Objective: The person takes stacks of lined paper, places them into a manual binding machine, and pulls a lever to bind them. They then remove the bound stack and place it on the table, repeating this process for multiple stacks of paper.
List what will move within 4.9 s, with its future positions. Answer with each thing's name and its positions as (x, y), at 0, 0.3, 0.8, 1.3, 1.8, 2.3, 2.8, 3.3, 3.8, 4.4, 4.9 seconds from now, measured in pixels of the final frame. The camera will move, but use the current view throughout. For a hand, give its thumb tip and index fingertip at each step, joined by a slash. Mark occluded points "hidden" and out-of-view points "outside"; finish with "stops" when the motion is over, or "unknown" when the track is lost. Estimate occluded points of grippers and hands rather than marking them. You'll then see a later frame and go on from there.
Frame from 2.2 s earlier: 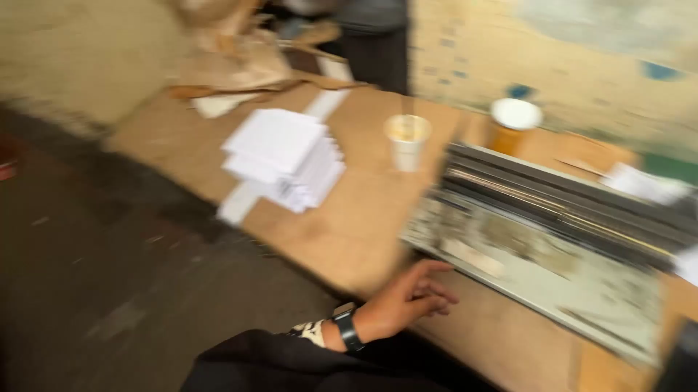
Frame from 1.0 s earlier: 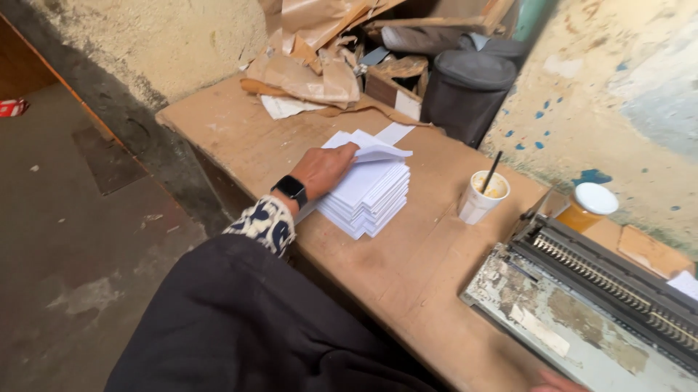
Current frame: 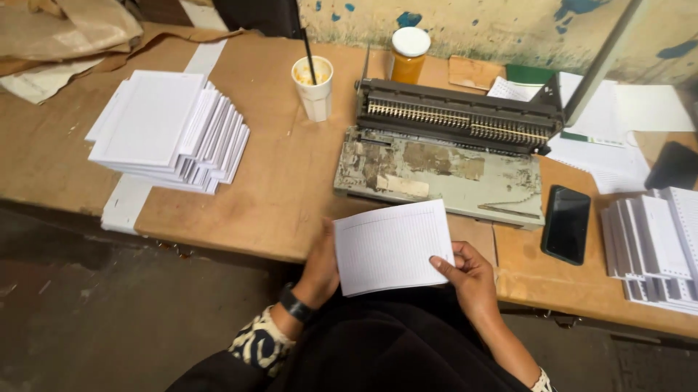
stack of lined paper: (393, 247) (421, 233) (428, 239) (428, 239) (422, 244) (416, 249) (415, 249) (418, 248) (418, 249) (416, 256) (419, 246)
thin batch of lined sheets: hidden hidden hidden hidden hidden hidden hidden hidden hidden (426, 245) (424, 175)
left hand: (324, 220)/(356, 222) (378, 225)/(373, 218) (394, 238)/(381, 228) (384, 241)/(379, 227) (392, 238)/(384, 226) (439, 256)/(436, 247) (475, 251)/(444, 254) (468, 247)/(444, 254) (466, 250)/(444, 256) (458, 297)/(452, 280) (437, 202)/(441, 201)
right hand: (434, 260)/(437, 252) (456, 252)/(469, 244) (445, 249)/(463, 237) (444, 247)/(462, 238) (446, 254)/(465, 240) (439, 255)/(462, 239) (494, 254)/(458, 250) (497, 254)/(467, 250) (475, 258)/(475, 249) (473, 276)/(477, 260) (471, 201)/(478, 185)

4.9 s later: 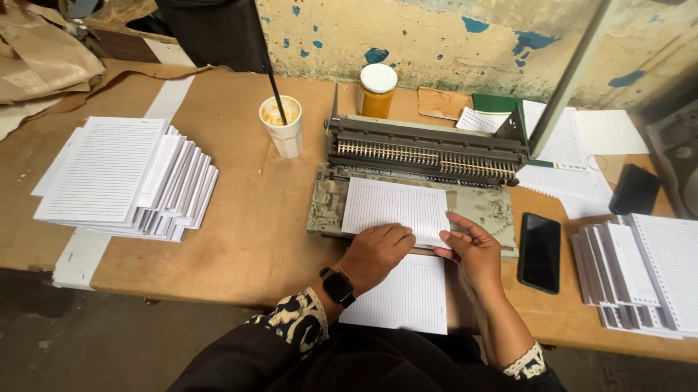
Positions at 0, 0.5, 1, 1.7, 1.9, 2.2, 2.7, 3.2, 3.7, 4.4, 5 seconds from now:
binding machine lever: (570, 74) (570, 74) (570, 74) (570, 74) (581, 61) (577, 206) (611, 77) (574, 110) stops
thin batch of lined sheets: (396, 211) (392, 193) (383, 190) (381, 189) (378, 189) (379, 188) (380, 185) (280, 200) (263, 237) stops
left hand: (410, 240)/(414, 239) (397, 219)/(404, 211) (391, 211)/(393, 197) (392, 209)/(394, 194) (387, 209)/(391, 193) (388, 209)/(390, 192) (378, 206)/(392, 192) (246, 219)/(256, 214) (246, 250)/(220, 235) (447, 289)/(420, 294) (442, 288)/(421, 294)
right hand: (445, 235)/(451, 217) (435, 209)/(443, 197) (423, 194)/(430, 185) (551, 69)/(565, 77) outside (595, 257)/(667, 251) outside/(688, 7) (469, 304)/(471, 294) (454, 329)/(457, 315) (433, 330)/(442, 300) (431, 331)/(442, 301)

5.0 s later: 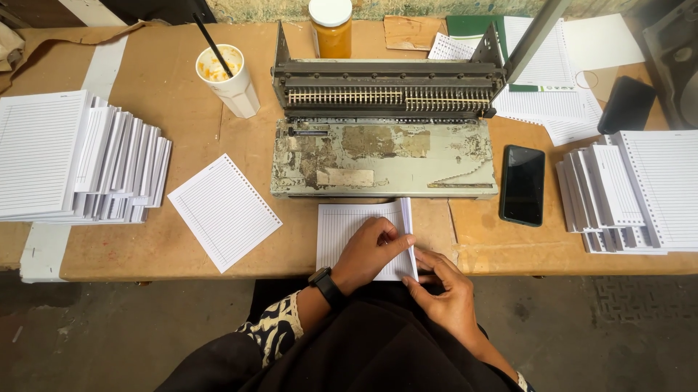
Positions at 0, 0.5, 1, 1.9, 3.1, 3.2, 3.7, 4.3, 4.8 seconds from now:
binding machine lever: (534, 38) (534, 38) (534, 38) (534, 38) (534, 38) (534, 38) (534, 38) (549, 127) (598, 1)
thin batch of lined sheets: hidden hidden (385, 229) (350, 142) (347, 142) stops
left hand: (412, 237)/(392, 246) (416, 238)/(395, 244) (398, 262)/(391, 271) (364, 167)/(367, 148) (361, 168)/(362, 149) stops
right hand: (405, 281)/(414, 250) (410, 270)/(422, 245) (440, 256)/(449, 233) (395, 154)/(405, 141) (387, 151)/(400, 135) (386, 148)/(397, 131) (431, 83)/(445, 76) (588, 187)/(611, 188) outside

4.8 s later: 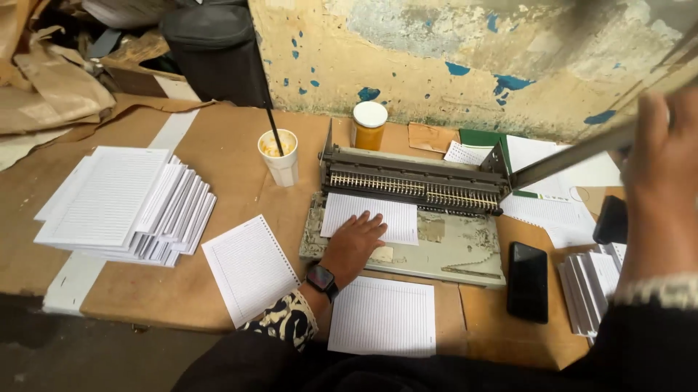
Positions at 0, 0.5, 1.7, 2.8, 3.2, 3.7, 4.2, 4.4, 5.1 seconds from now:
binding machine lever: (583, 150) (539, 141) (539, 141) (539, 141) (539, 141) (539, 141) (539, 141) (539, 141) (569, 137)
thin batch of lined sheets: (370, 219) (370, 218) (252, 271) stops
thin batch of lined sheets: hidden hidden hidden hidden (398, 312) (387, 233) (373, 220) stops
left hand: (382, 244)/(386, 226) (369, 240)/(384, 230) (422, 318)/(416, 320) (430, 314)/(413, 316) (437, 371)/(428, 354) (404, 260)/(405, 261) (392, 245)/(393, 231) stops
right hand: (650, 96)/(647, 114) (489, 245)/(506, 208) (425, 352)/(442, 363) (423, 356)/(440, 348) (447, 354)/(449, 348) (434, 256)/(437, 251) (410, 232)/(419, 224) (404, 230)/(416, 222) (585, 88)/(640, 70)

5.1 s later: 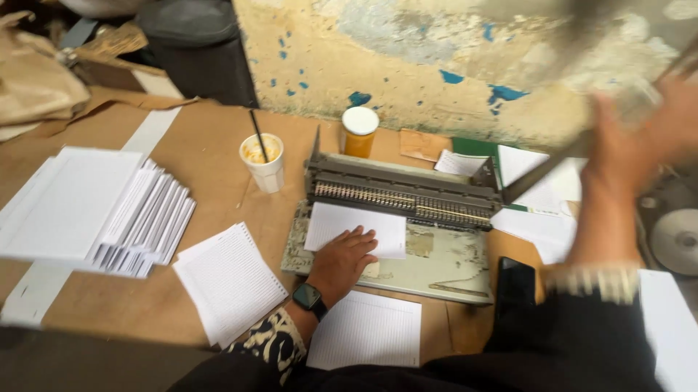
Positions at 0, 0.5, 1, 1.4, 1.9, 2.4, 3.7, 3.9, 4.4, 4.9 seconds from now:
binding machine lever: (562, 156) (555, 243) (540, 196) (528, 158) stops
stack of lined paper: (366, 332) (366, 332) (366, 332) (366, 332) (366, 332) (368, 336) (367, 340) (368, 342) (385, 318) (361, 338)
thin batch of lined sheets: (357, 230) (357, 229) (358, 223) (259, 243) (230, 275) stops
thin batch of lined sheets: hidden hidden hidden hidden hidden hidden hidden hidden (382, 321) (379, 279)
left hand: (375, 257)/(376, 241) (371, 259)/(374, 241) (362, 252)/(373, 243) (209, 255)/(212, 249) (216, 302)/(186, 283) (419, 337)/(400, 335) (411, 338)/(399, 335) (414, 343)/(402, 337) (370, 376)/(376, 355) (393, 320)/(401, 312)
right hand: (580, 104)/(636, 90) (574, 303)/(597, 311) unknown

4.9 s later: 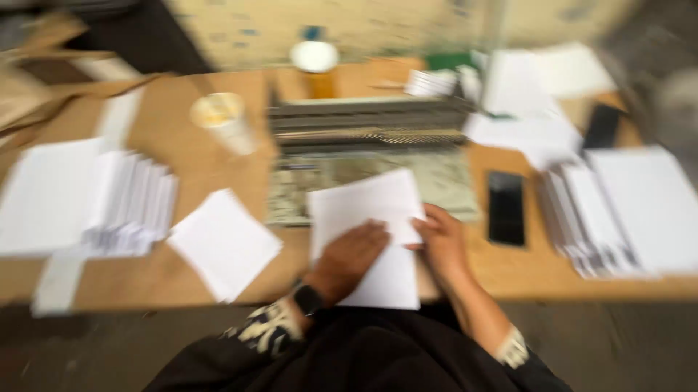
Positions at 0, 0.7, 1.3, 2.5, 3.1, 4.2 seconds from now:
stack of lined paper: (371, 278) (371, 278) (371, 278) (371, 278) (371, 278) (355, 268)
thin batch of lined sheets: (365, 212) (333, 173) (326, 174) (328, 169) (220, 257) (219, 261)
left hand: (383, 245)/(389, 235) (344, 194)/(347, 174) (339, 195)/(342, 176) (328, 187)/(338, 172) (191, 272)/(163, 266) (406, 261)/(386, 262)
right hand: (413, 221)/(414, 206) (376, 174)/(384, 161) (372, 149)/(380, 148) (478, 94)/(487, 91) (417, 296)/(415, 300) (401, 301)/(418, 307)

